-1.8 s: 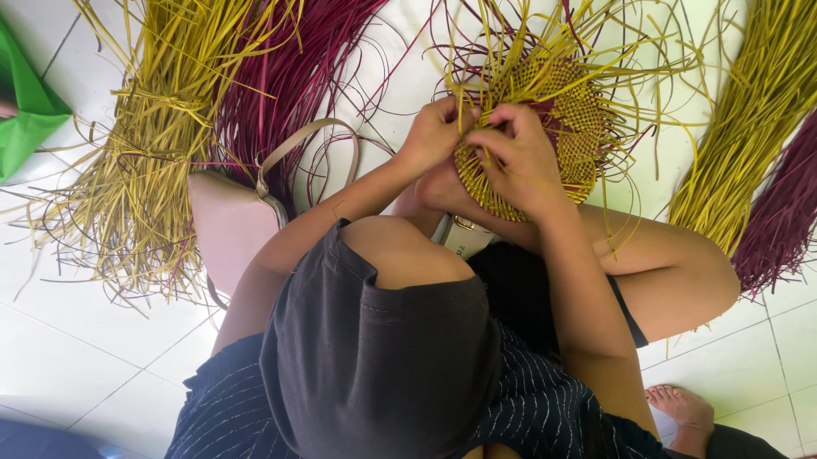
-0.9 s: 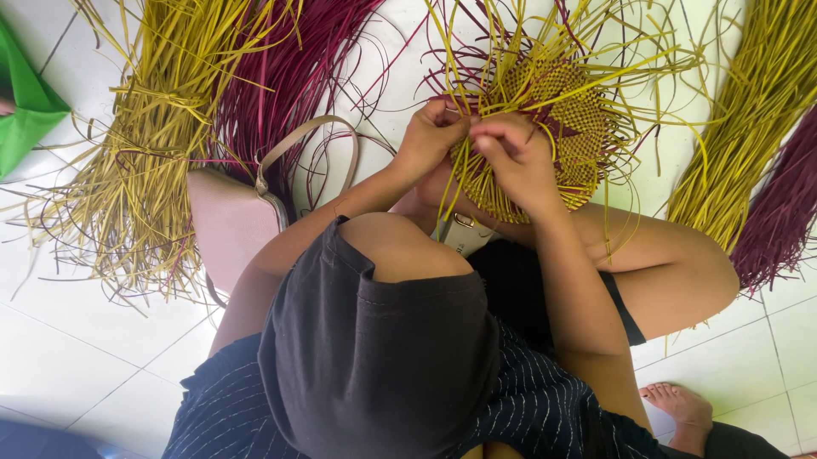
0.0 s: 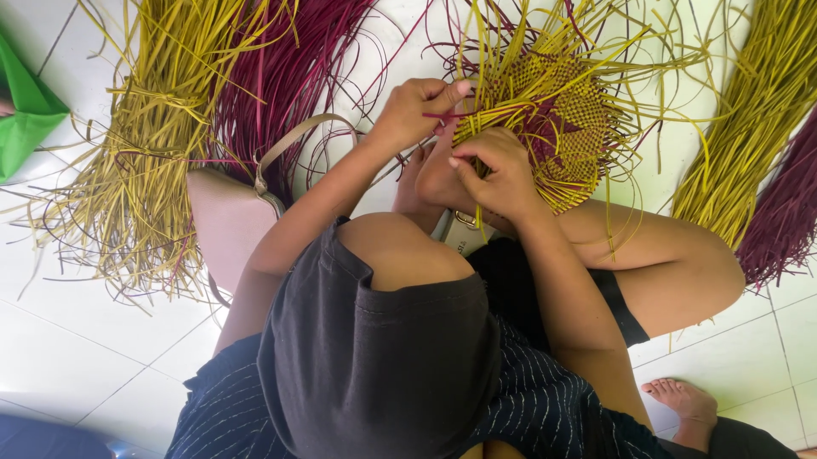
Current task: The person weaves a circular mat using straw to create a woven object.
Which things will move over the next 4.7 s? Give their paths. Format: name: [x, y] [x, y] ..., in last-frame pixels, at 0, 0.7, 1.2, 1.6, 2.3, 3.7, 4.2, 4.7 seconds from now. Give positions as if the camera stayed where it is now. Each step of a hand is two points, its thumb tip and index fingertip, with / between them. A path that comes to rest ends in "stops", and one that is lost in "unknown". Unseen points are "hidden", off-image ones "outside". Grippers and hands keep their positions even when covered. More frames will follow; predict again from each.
left hand: [472, 85]/[447, 117] [459, 110]/[457, 112] [462, 117]/[467, 114] [459, 106]/[433, 120] [469, 116]/[465, 118] [471, 112]/[474, 106] stops
right hand: [454, 157]/[458, 158] [501, 121]/[485, 116] [467, 104]/[473, 103] [476, 149]/[455, 142] [487, 107]/[488, 104] [525, 96]/[532, 95] [481, 111]/[483, 108] [503, 129]/[474, 117]

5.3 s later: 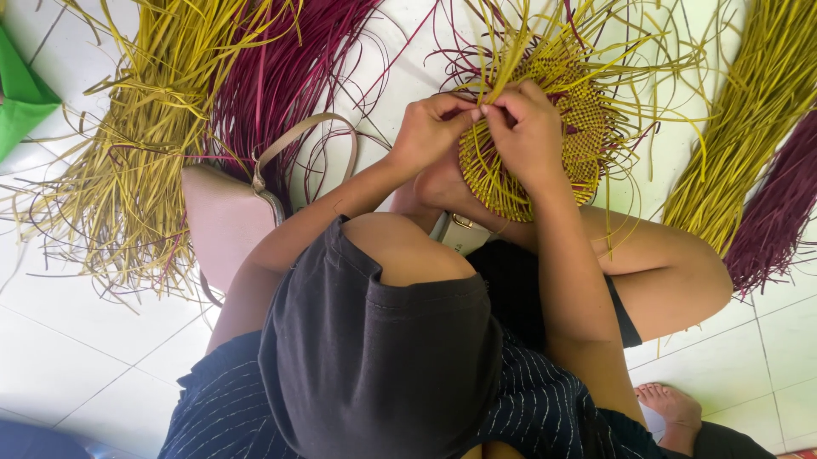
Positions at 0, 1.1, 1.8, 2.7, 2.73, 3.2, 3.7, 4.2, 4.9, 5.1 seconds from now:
left hand: [479, 113]/[480, 108] [483, 128]/[482, 126] [486, 126]/[477, 119] [481, 110]/[458, 129] [477, 116]/[459, 128] [461, 121]/[457, 119] [466, 134]/[462, 126] [458, 121]/[452, 131] [467, 127]/[464, 123] [463, 128]/[454, 130]
right hand: [486, 105]/[483, 103] [482, 117]/[481, 109] [507, 125]/[495, 122] [444, 159]/[448, 156] [446, 158]/[448, 155] [487, 132]/[471, 119] [466, 114]/[470, 110] [448, 143]/[451, 141] [473, 120]/[477, 120] [468, 110]/[477, 116]

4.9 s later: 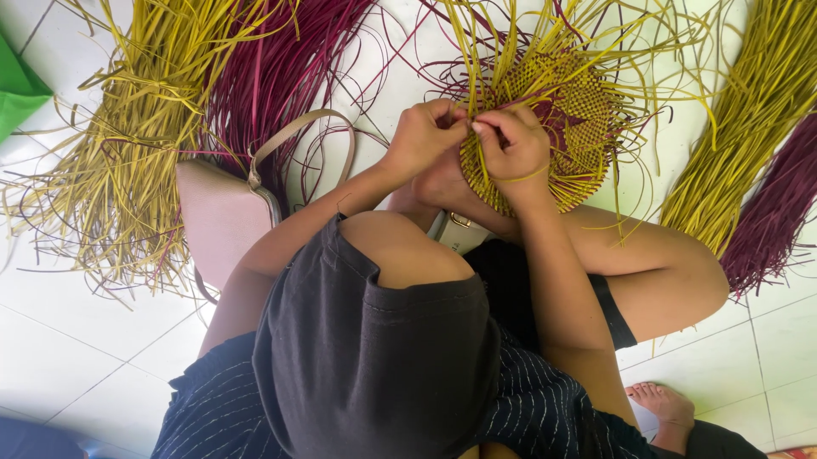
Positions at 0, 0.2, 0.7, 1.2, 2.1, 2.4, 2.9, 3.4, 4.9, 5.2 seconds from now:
left hand: [469, 126]/[465, 122] [464, 128]/[456, 129] [474, 124]/[472, 119] [470, 120]/[471, 118] [473, 119]/[469, 124] [478, 114]/[474, 118] [477, 115]/[471, 116] [475, 124]/[473, 117] [484, 117]/[475, 125] [484, 117]/[474, 124]
right hand: [474, 119]/[478, 119] [469, 110]/[479, 116] [484, 121]/[482, 121] [488, 127]/[476, 119] [481, 103]/[487, 103] [486, 112]/[487, 109] [491, 113]/[493, 113] [494, 102]/[488, 105] [495, 169]/[477, 191] [484, 116]/[483, 99]

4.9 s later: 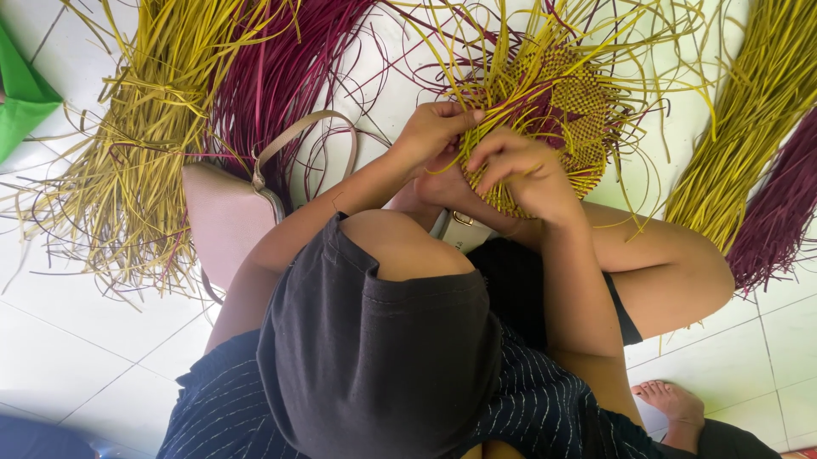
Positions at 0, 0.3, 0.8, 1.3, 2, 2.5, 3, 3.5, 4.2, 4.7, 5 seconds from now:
left hand: [482, 118]/[473, 126] [482, 118]/[472, 124] [479, 109]/[459, 113] [441, 55]/[450, 114] [461, 111]/[462, 111] [468, 120]/[468, 119] [457, 111]/[451, 123] [462, 110]/[461, 121] [468, 119]/[466, 116] [465, 118]/[469, 113] [471, 116]/[473, 110]
right hand: [492, 169]/[475, 191] [482, 117]/[480, 100] [444, 171]/[434, 175] [462, 160]/[459, 168] [463, 151]/[460, 160] [471, 113]/[469, 109] [502, 152]/[461, 144] [476, 118]/[468, 113] [497, 116]/[482, 116] [490, 115]/[480, 106] [496, 116]/[480, 108]

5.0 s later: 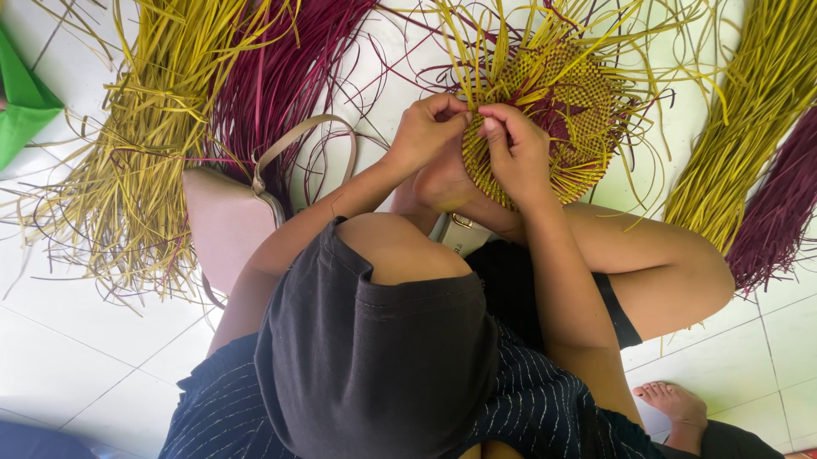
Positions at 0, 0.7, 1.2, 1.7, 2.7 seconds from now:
right hand: [494, 117]/[479, 109] [481, 106]/[483, 113] [491, 116]/[487, 119] [486, 120]/[482, 112] [489, 110]/[483, 98]

